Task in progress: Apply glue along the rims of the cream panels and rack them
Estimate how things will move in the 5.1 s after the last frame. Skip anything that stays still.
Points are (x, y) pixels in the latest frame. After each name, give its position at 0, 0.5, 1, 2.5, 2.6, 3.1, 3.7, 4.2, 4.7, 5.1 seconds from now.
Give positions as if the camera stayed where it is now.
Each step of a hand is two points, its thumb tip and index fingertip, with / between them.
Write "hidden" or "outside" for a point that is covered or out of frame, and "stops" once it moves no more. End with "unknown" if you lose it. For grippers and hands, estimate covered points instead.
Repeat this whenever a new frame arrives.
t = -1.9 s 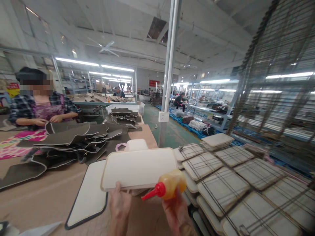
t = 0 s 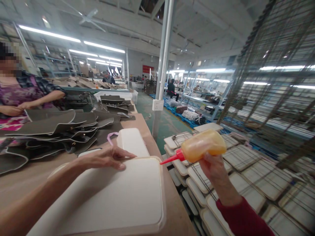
glue squeeze bottle with red nozzle: (201, 146) (200, 151) (202, 158) (204, 167) (204, 167) (201, 167) (197, 166) (194, 166) (191, 168) (189, 170)
cream panel with pale rim: (107, 195) (103, 197) (103, 199) (102, 191) (105, 190) (117, 187) (124, 185) (125, 186) stops
left hand: (126, 171)/(138, 162) (124, 170)/(140, 163) (124, 168)/(138, 162) (117, 159)/(128, 151) (118, 159)/(128, 150) (124, 160)/(130, 150) (128, 157)/(131, 148) (129, 156)/(131, 147) (128, 154)/(131, 146) (129, 151)/(131, 144)
right hand: (203, 151)/(203, 135) (203, 156)/(202, 143) (205, 165)/(199, 142) (203, 172)/(201, 152) (202, 172)/(205, 154) (198, 171)/(208, 159) (193, 170)/(203, 159) (191, 170)/(199, 160) (188, 174)/(196, 162) (186, 176)/(195, 164)

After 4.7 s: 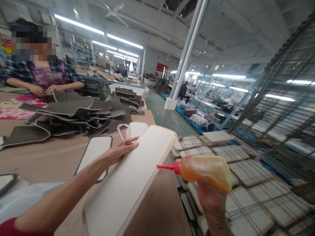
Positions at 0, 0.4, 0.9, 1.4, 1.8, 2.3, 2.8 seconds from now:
glue squeeze bottle with red nozzle: (203, 170) (201, 172) (200, 175) (197, 178) (193, 180) (188, 186) (201, 154)
cream panel with pale rim: (133, 176) (134, 176) (137, 172) (138, 167) (137, 163) (136, 158) (136, 165)
left hand: (141, 145)/(142, 138) (142, 143)/(143, 137) (144, 139)/(144, 134) (143, 137)/(144, 132) (142, 135)/(144, 131) (139, 132)/(139, 128) (140, 136)/(134, 130)
right hand: (200, 175)/(210, 165) (198, 177)/(209, 167) (197, 181)/(206, 171) (193, 184)/(200, 167) (189, 186)/(195, 169) (185, 193)/(187, 172) (201, 156)/(202, 147)

